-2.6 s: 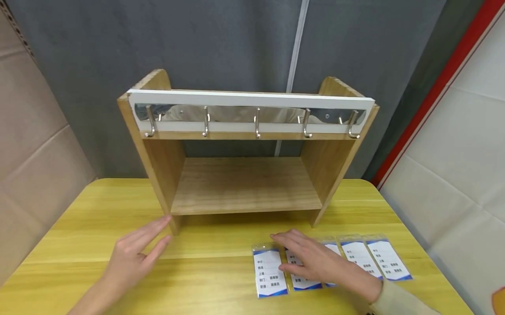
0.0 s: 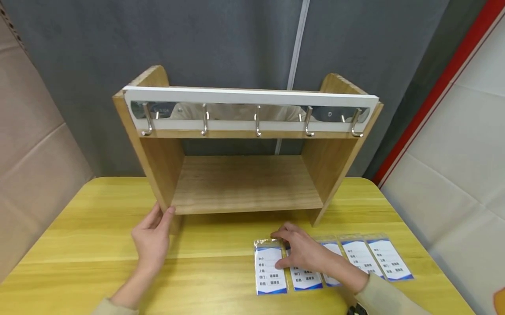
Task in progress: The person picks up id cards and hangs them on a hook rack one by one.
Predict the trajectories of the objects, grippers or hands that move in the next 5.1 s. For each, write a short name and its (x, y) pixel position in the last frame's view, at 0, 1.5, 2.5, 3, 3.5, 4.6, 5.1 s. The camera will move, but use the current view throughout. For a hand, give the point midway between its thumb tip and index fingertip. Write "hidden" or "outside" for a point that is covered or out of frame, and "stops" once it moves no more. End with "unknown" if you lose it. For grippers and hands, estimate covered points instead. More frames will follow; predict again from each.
white and blue ID card in clear sleeve: (270, 268) (267, 271) (260, 241) (258, 227) (245, 211) (223, 188) (211, 180)
right hand: (272, 254) (269, 248) (270, 224) (270, 211) (260, 195) (235, 172) (223, 165)

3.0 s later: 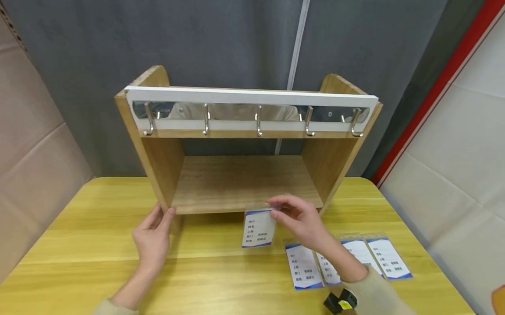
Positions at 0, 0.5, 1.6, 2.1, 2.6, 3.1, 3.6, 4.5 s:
white and blue ID card in clear sleeve: (259, 227) (246, 210) (225, 187) (213, 179) (200, 176) (191, 175) (173, 171) (156, 168)
right hand: (270, 210) (260, 194) (236, 172) (224, 164) (211, 159) (200, 157) (182, 152) (163, 147)

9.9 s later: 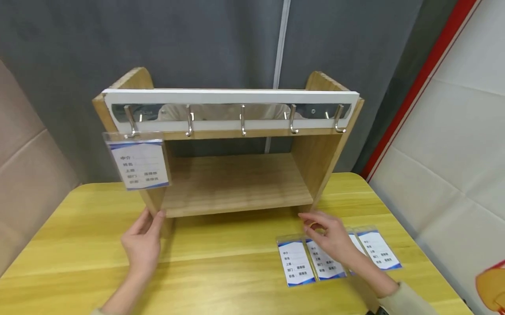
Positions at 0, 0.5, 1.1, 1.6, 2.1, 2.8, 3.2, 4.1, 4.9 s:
right hand: (302, 225) (298, 237) (294, 244) stops

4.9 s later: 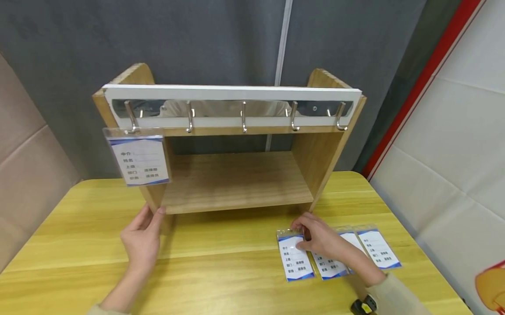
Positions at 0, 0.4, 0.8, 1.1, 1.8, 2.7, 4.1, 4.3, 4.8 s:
white and blue ID card in clear sleeve: (295, 255) (292, 254) (287, 253) (282, 253) (272, 247) (260, 226) (224, 192) (217, 186) (196, 179)
right hand: (294, 239) (293, 235) (290, 232) (286, 232) (278, 228) (268, 207) (233, 173) (226, 166) (205, 156)

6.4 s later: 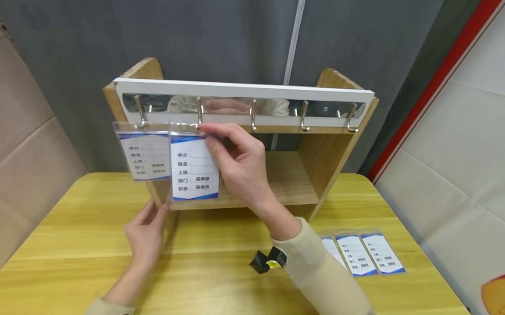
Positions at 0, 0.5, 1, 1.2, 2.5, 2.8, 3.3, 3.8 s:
white and blue ID card in clear sleeve: (194, 164) (196, 167) (196, 165) (197, 162) (200, 155) stops
right hand: (202, 134) (202, 132) (204, 132) (208, 135) (236, 151) (254, 165) (278, 194) (296, 212)

